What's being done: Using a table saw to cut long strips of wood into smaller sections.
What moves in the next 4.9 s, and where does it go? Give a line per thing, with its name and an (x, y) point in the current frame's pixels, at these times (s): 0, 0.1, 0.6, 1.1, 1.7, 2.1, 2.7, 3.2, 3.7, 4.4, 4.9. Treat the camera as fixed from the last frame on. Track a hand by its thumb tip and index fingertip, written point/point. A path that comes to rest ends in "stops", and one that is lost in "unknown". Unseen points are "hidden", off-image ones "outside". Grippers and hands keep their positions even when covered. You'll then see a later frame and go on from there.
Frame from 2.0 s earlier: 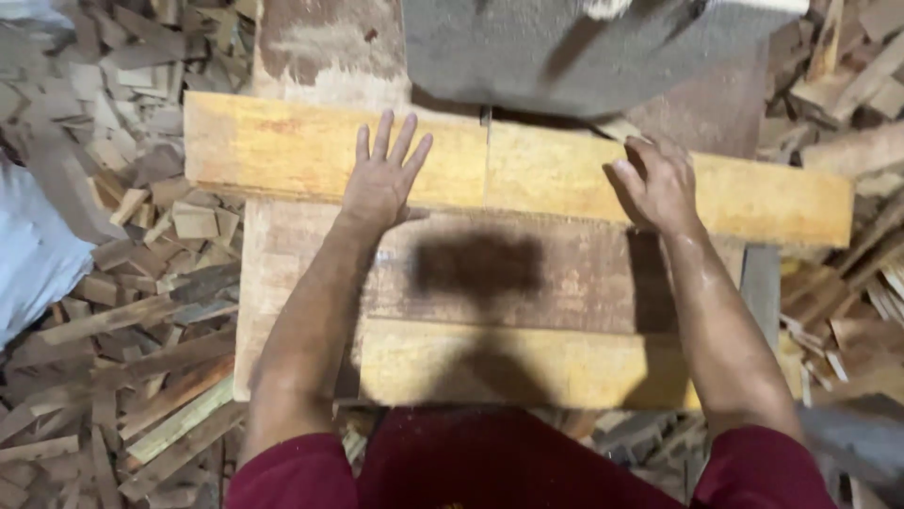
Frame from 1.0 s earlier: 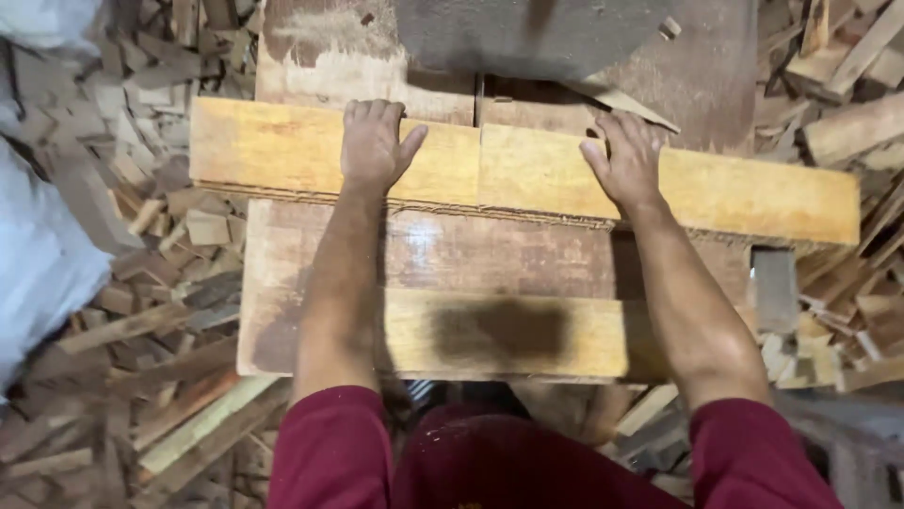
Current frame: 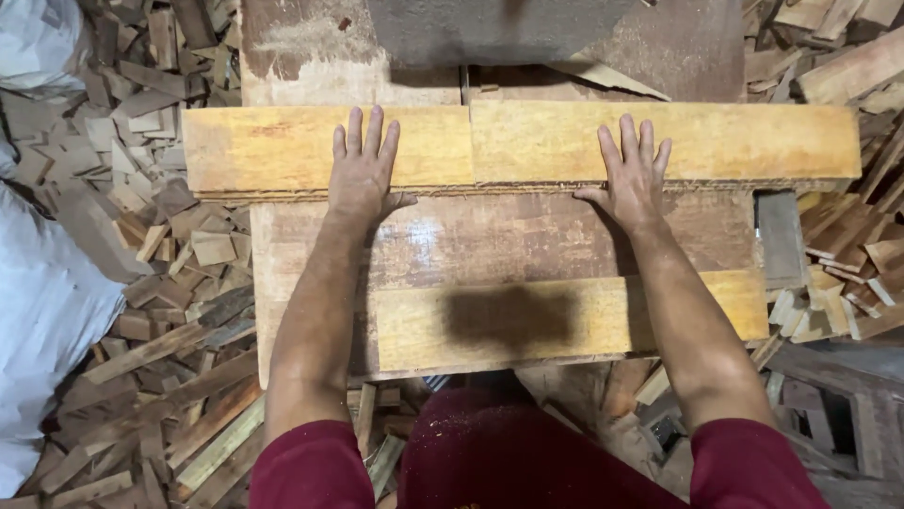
shorter stack of yellow wood strips: (328, 150) (329, 144) (328, 129) (324, 118) (329, 89) (325, 77) (327, 56) (341, 27) (345, 56) (319, 259) (299, 281)
longer stack of yellow wood strips: (665, 143) (667, 137) (667, 120) (665, 114) (667, 82) (662, 74) (665, 46) (690, 2) (698, 20) (688, 186) (672, 164)
left hand: (416, 202)/(393, 117) (417, 199)/(394, 114) (416, 183)/(394, 97) (416, 176)/(395, 87) (419, 148)/(398, 56) (418, 135)/(395, 46) (418, 113)/(389, 24) (397, 22)/outside (381, 3)/(357, 9) (300, 272)/(279, 269) (303, 340)/(299, 323)
right hand: (577, 195)/(605, 126) (577, 192)/(605, 122) (579, 176)/(606, 104) (577, 173)/(608, 98) (583, 144)/(615, 65) (582, 134)/(613, 53) (578, 95)/(617, 18) (602, 47)/outside outside (671, 146)/(673, 145) (676, 118)/(681, 124)

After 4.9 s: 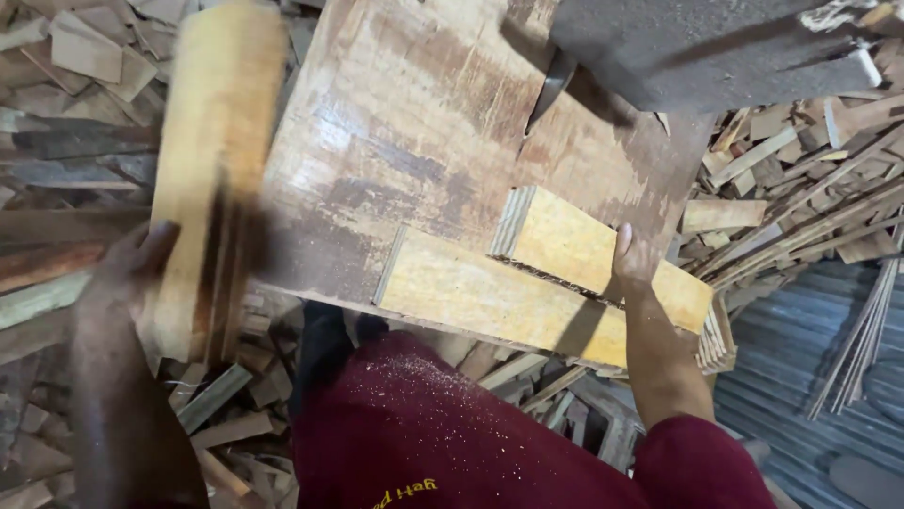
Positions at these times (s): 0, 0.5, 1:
shorter stack of yellow wood strips: (215, 181) (231, 428) (196, 365)
longer stack of yellow wood strips: (605, 259) (623, 265) (618, 264)
left hand: (185, 252)/(181, 229) (217, 453)/(203, 438) (231, 399)/(210, 374)

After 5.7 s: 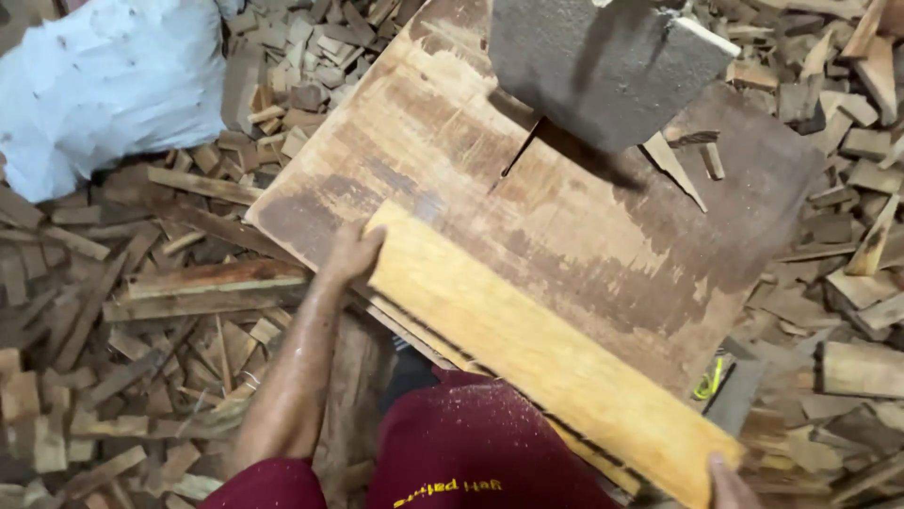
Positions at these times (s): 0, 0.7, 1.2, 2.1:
longer stack of yellow wood strips: (548, 353) (519, 368) (517, 357) (506, 363)
left hand: (384, 230)/(376, 220) (370, 233)/(351, 231) (369, 226)/(355, 231) (355, 239)/(360, 249)

